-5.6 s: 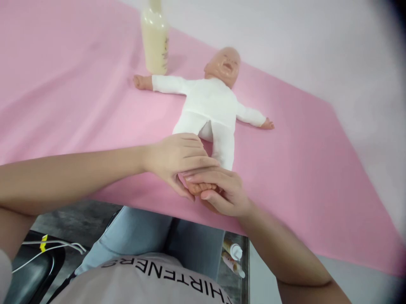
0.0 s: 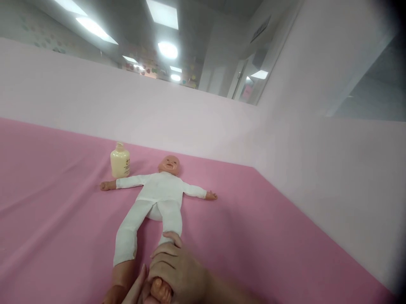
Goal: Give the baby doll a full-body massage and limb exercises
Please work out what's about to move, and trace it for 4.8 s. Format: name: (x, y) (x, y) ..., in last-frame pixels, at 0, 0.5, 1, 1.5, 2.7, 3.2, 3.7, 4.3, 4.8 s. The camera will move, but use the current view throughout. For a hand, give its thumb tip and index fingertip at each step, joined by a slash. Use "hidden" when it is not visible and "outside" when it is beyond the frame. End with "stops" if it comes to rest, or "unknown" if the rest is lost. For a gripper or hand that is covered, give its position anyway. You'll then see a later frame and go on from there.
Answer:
right hand: (142, 302)/(150, 280) outside/(149, 273) (153, 289)/(152, 281) (146, 301)/(151, 274) (155, 285)/(153, 276) (155, 287)/(163, 266) unknown

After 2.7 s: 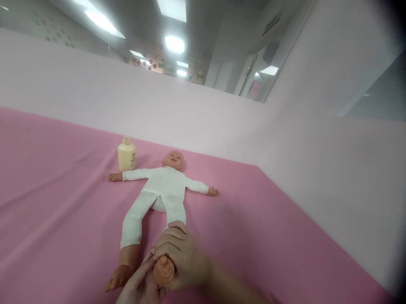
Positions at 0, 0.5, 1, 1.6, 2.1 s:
left hand: (158, 260)/(164, 241) (158, 257)/(168, 241) (151, 255)/(157, 233) (158, 261)/(170, 242) unknown
right hand: (158, 267)/(156, 259) (158, 269)/(166, 251) unknown

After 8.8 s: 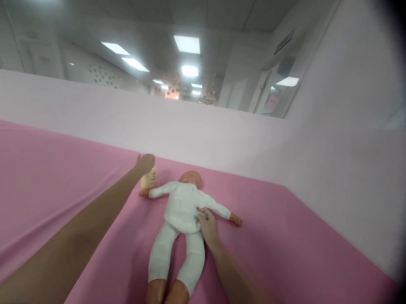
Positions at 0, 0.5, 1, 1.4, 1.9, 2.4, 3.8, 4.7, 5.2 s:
left hand: (152, 156)/(156, 156) (195, 204)/(199, 195) (193, 206)/(199, 199) (186, 203)/(194, 204) (186, 200)/(194, 193) (178, 190)/(177, 203) (174, 225)/(181, 225) unknown

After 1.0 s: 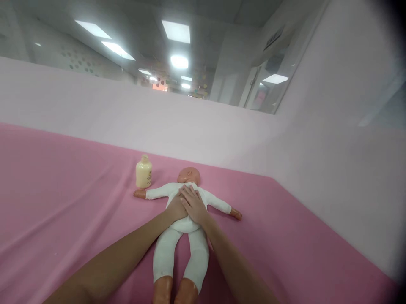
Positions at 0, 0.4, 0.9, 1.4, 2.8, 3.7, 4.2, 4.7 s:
left hand: (194, 203)/(199, 196) (187, 201)/(195, 201) (187, 197)/(194, 191) (178, 189)/(178, 202) (177, 225)/(183, 223) unknown
right hand: (181, 199)/(179, 188) (188, 193)/(187, 184) (185, 207)/(179, 197) (191, 200)/(195, 215) (193, 228)/(186, 225) unknown

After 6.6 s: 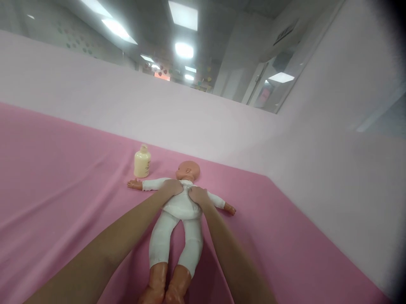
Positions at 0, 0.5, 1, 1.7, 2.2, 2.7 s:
left hand: (183, 188)/(180, 186) (182, 190)/(176, 191) (179, 209)/(182, 210) (185, 196)/(184, 196) (188, 191)/(186, 192) (185, 194)/(183, 191)
right hand: (190, 189)/(190, 192) (188, 193)/(190, 197) (188, 211)/(186, 212) (186, 196)/(184, 196) (188, 189)/(185, 191) (180, 193)/(183, 190)

